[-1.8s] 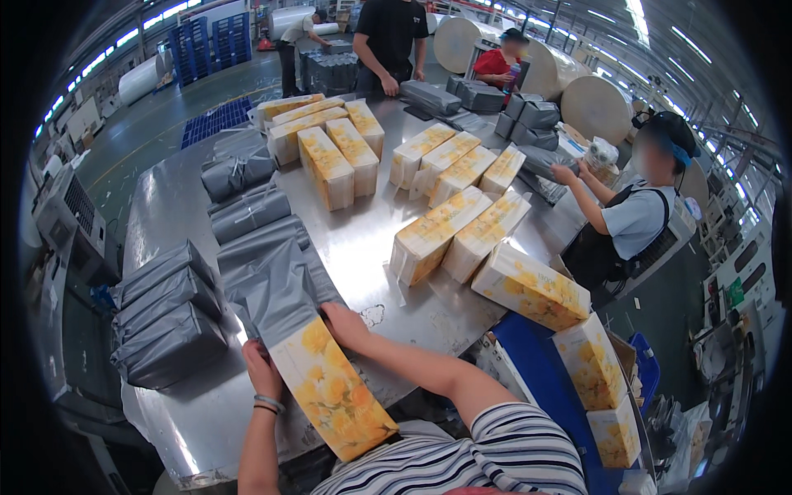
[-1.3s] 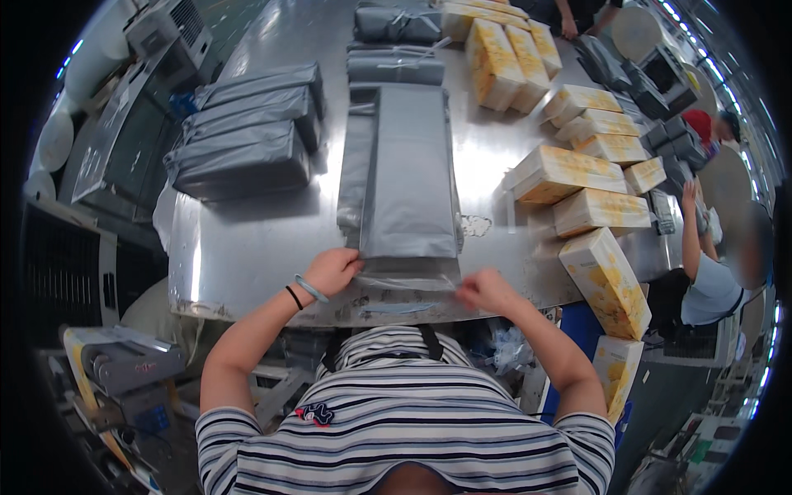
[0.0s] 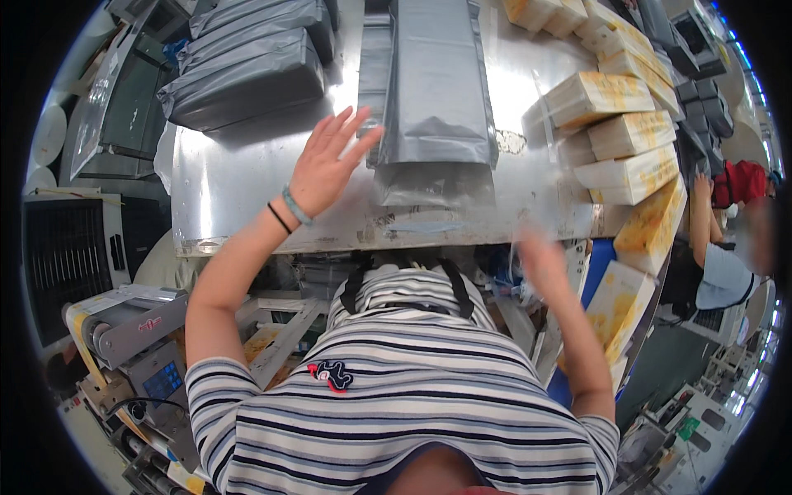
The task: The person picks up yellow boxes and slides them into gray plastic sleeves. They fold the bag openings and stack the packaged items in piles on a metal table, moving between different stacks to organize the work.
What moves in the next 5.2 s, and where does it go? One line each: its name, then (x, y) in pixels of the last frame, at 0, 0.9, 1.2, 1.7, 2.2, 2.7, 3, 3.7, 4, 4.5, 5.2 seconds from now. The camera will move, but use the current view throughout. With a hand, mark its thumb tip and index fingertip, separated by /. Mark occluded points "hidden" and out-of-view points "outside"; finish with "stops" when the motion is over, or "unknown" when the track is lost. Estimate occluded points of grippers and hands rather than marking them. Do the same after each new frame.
gray plastic sleeve: (436, 89) (424, 78) (427, 76) (418, 73) (251, 150) (226, 126) stops
yellow floral box: (652, 225) (652, 225) (579, 271) (533, 186) (529, 183) (412, 78) (403, 194) (412, 192) hidden hidden hidden
gray plastic sleeve: hidden hidden hidden hidden (418, 71) (418, 71) (418, 71) (405, 62) (431, 104) (427, 96) (431, 93)
left hand: (357, 158)/(373, 140) (381, 126)/(376, 133) (414, 96)/(380, 52) (406, 71)/(394, 69) (206, 178)/(234, 109) (391, 122)/(376, 103) (346, 121)/(344, 96) (363, 130)/(359, 124) (373, 183)/(367, 191) (374, 199)/(383, 199) (365, 166)/(376, 164)
right hand: (527, 248)/(520, 229) (468, 129)/(468, 128) (594, 250)/(636, 256) (537, 151)/(569, 104) (540, 144)/(560, 100) (445, 91)/(446, 85) (461, 124)/(459, 120) (456, 131)/(456, 125) (479, 220)/(486, 225) (379, 192)/(382, 179) (478, 198)/(462, 191)

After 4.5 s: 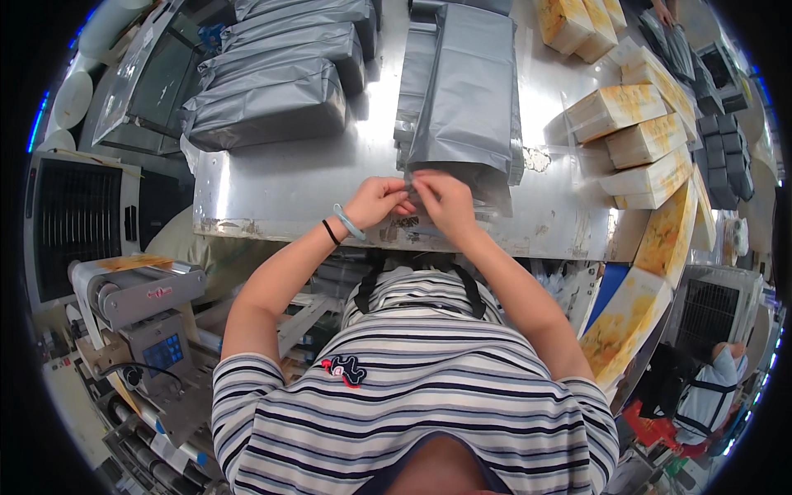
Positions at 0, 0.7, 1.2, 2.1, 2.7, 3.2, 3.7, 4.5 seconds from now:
gray plastic sleeve: (468, 101) (474, 98) (457, 97) (289, 77) (288, 63) (288, 63) (288, 63) hidden
yellow floral box: (666, 231) (666, 231) (666, 231) (597, 193) (441, 185) (455, 195) hidden hidden
gray plastic sleeve: hidden hidden hidden (465, 83) (465, 83) (468, 64) (466, 159) (470, 103)
left hand: (407, 195)/(416, 197) (403, 161)/(414, 161) (401, 131)/(394, 135) (227, 103)/(266, 55) (389, 180)/(381, 159) (409, 103)/(406, 92) (392, 242)/(382, 238) (398, 198)/(404, 201)
right hand: (414, 188)/(417, 176) (508, 203)/(493, 196) (489, 160)/(495, 148) (601, 209)/(596, 165) (482, 186)/(473, 188) (504, 126)/(507, 121) (500, 255)/(497, 250) (490, 200)/(485, 204)

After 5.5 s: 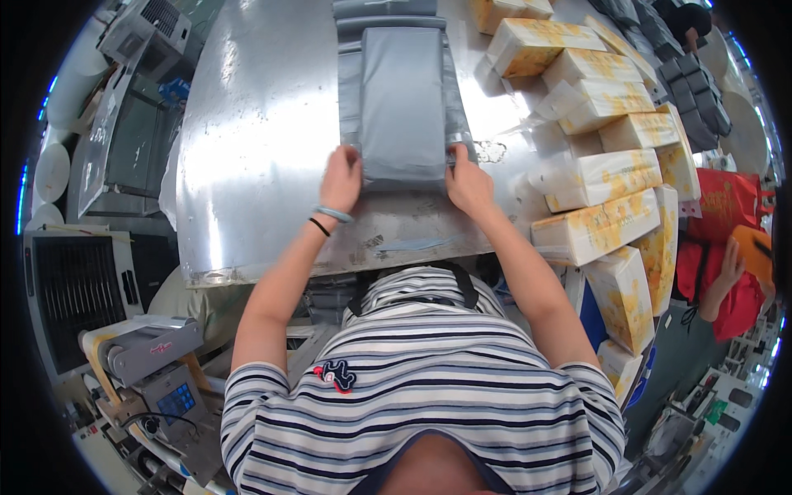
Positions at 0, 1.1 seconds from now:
gray plastic sleeve: (403, 109) (238, 117)
yellow floral box: (596, 228) (667, 209)
left hand: (359, 158)/(353, 152) (618, 216)/(654, 192)
right hand: (448, 164)/(454, 152) (738, 239)/(767, 255)

